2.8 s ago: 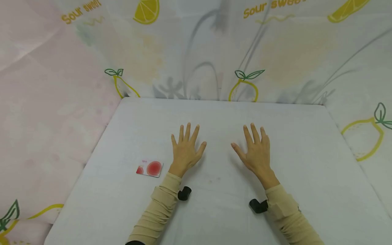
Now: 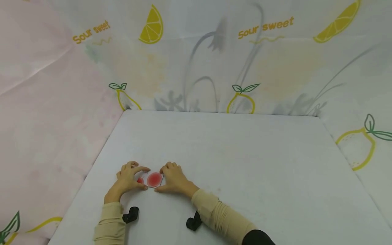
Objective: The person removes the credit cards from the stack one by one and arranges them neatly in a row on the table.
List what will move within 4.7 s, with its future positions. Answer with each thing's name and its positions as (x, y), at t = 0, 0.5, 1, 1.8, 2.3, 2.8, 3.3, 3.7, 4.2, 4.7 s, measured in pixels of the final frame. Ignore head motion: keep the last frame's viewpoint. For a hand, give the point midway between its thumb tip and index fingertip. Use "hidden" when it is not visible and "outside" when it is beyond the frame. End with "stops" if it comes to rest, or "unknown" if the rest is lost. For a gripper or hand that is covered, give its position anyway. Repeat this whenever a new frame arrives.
white card with red circles: (150, 179) (149, 179) (149, 179) (156, 171) (166, 168) (178, 168) (190, 166) (198, 165) (207, 166) (213, 166)
left hand: (144, 180) (143, 181) (141, 181) (147, 173) (155, 170) (168, 170) (180, 169) (187, 168) (196, 168) (202, 168)
right hand: (154, 183) (155, 183) (154, 181) (160, 171) (169, 169) (182, 168) (194, 167) (201, 166) (210, 167) (216, 167)

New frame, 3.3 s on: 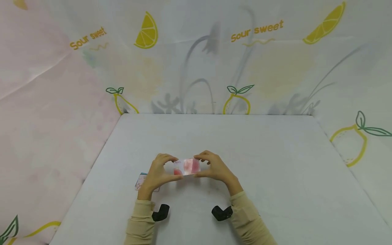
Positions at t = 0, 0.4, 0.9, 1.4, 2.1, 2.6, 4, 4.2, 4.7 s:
white card with red circles: (187, 167) (194, 166) (203, 166) (209, 166) (218, 166) (228, 166) (265, 163) (270, 163) (280, 162)
left hand: (177, 170) (184, 169) (193, 168) (199, 169) (208, 169) (218, 168) (256, 165) (261, 165) (270, 163)
right hand: (190, 167) (198, 167) (206, 167) (212, 167) (222, 167) (232, 166) (269, 164) (274, 165) (285, 163)

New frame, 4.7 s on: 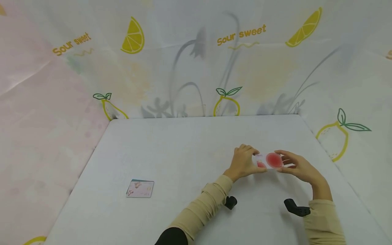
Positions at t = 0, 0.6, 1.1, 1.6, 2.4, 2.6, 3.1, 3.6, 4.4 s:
white card with red circles: (269, 161) (271, 156) (270, 152) (269, 154) (268, 156) stops
left hand: (260, 163) (260, 158) (260, 154) (258, 155) stops

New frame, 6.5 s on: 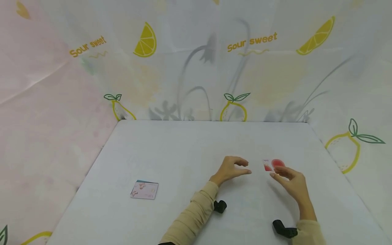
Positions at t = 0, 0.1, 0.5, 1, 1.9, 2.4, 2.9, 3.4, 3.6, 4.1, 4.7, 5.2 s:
left hand: (247, 169) (246, 169) (243, 172) (236, 176) (225, 188) (212, 186) (197, 184) (178, 183) (173, 184) (163, 187) (141, 189) (130, 187)
right hand: (271, 172) (270, 173) (265, 178) (259, 181) (243, 190) (231, 192) (218, 191) (209, 189) (206, 188) (192, 184) (173, 182) (162, 179)

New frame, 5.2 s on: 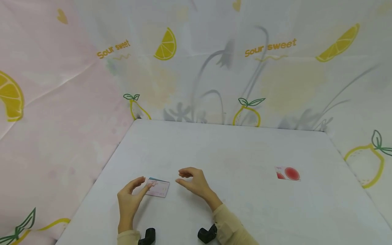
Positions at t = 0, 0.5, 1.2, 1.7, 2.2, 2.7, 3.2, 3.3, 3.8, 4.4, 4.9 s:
pale pink patterned card: (157, 189) (157, 189) (157, 189) (157, 188) (158, 187) (158, 187) (158, 185) (159, 185) (169, 181) (184, 177) (194, 174)
left hand: (143, 183) (143, 182) (146, 186) (148, 188) (149, 187) (149, 187) (147, 186) (147, 185) (155, 181) (169, 177) (179, 174)
right hand: (174, 177) (167, 178) (158, 187) (157, 189) (158, 189) (158, 188) (158, 185) (159, 185) (171, 181) (187, 176) (196, 173)

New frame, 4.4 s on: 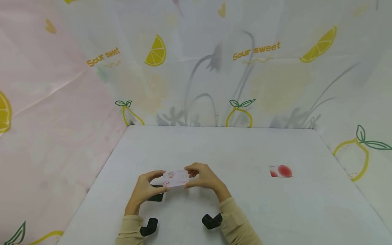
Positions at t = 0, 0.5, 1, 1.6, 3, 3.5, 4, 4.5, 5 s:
pale pink patterned card: (176, 178) (186, 176) (195, 172) (205, 167) (233, 162) (240, 164) (247, 166) (252, 167) (256, 167)
left hand: (163, 181) (174, 177) (183, 174) (193, 169) (222, 163) (229, 165) (236, 166) (242, 167) (247, 167)
right hand: (181, 179) (190, 176) (200, 172) (209, 168) (237, 163) (244, 165) (251, 166) (257, 167) (261, 168)

